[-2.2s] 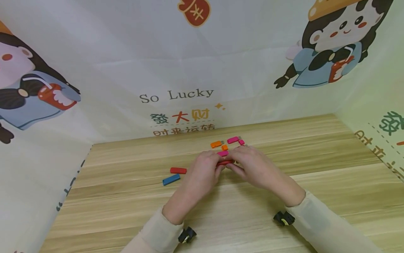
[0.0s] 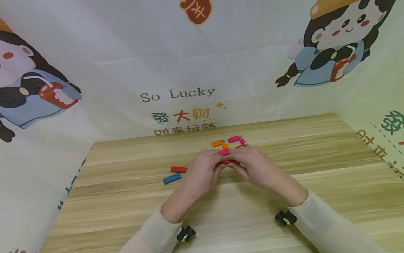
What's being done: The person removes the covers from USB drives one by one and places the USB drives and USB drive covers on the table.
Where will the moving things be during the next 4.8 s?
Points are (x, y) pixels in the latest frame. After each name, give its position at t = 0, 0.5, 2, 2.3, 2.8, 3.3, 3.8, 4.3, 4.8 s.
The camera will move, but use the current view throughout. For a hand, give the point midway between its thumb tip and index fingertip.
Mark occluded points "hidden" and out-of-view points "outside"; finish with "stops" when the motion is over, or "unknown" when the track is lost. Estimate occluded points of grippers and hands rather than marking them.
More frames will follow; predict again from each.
red USB drive cover: (230, 162) (230, 161) (230, 161) (232, 161) (236, 161) (246, 160) (253, 160) (258, 163) (258, 166)
right hand: (219, 160) (218, 160) (220, 161) (220, 161) (225, 161) (234, 160) (242, 160) (247, 162) (247, 164)

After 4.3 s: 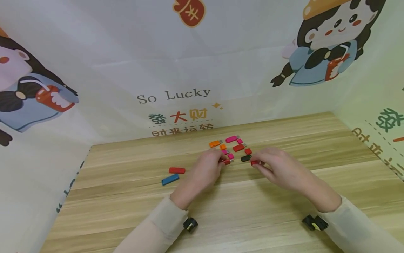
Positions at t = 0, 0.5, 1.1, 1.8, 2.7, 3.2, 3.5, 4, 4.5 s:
red USB drive cover: (254, 162) (254, 165) (254, 166) (252, 167) (244, 166) (239, 165) (238, 166) stops
left hand: (219, 160) (221, 160) (222, 160) (223, 160) (221, 156) (216, 157) (211, 158) (202, 160) (193, 161)
right hand: (243, 162) (244, 164) (243, 166) (241, 166) (236, 165) (232, 164) stops

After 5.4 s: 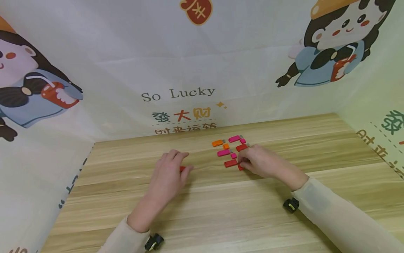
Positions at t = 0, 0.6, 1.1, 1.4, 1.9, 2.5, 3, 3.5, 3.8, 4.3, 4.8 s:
red USB drive: (181, 169) (181, 169) (181, 169) (181, 169) (180, 169) (180, 168) (180, 167) (182, 162) (188, 161) (197, 160) (208, 159)
red USB drive cover: (184, 169) (184, 169) (184, 169) (184, 169) (186, 169) (186, 168) (186, 167) (188, 160) (193, 158) (204, 158) (215, 157)
left hand: (187, 158) (180, 157) (178, 158) (178, 160) (177, 164) (177, 165) (177, 165) (180, 161) (184, 158) (193, 157) (203, 157)
right hand: (232, 162) (232, 161) (233, 160) (234, 161) (237, 165) (238, 166) (236, 167) (233, 163) (232, 162) (229, 158) (223, 157)

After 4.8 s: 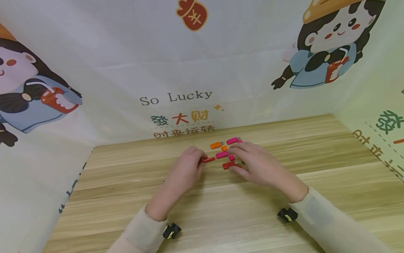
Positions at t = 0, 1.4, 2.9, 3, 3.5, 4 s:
red USB drive: (206, 160) (220, 161) stops
red USB drive cover: (213, 159) (228, 160) stops
left hand: (201, 159) (215, 160) (216, 161) (216, 161) stops

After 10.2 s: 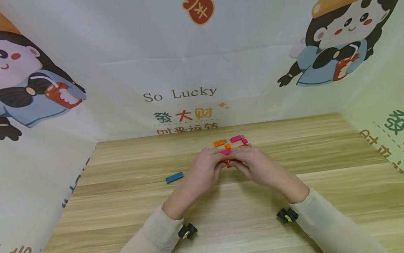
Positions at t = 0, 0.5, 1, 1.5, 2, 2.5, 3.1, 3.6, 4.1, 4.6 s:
red USB drive: (225, 162) (225, 161) (224, 161) (221, 159) (219, 157) (215, 156) (209, 151) (206, 145) stops
red USB drive cover: (230, 161) (231, 160) (231, 160) (231, 159) (232, 158) (232, 158) (235, 159) (238, 161) (242, 165) (245, 167)
left hand: (222, 157) (222, 157) (221, 158) (217, 157) (215, 157) (213, 155) (206, 150) (202, 144) stops
right hand: (220, 159) (220, 159) (220, 159) (222, 158) (222, 158) (223, 158) (227, 160) (229, 161) (233, 164) (235, 166)

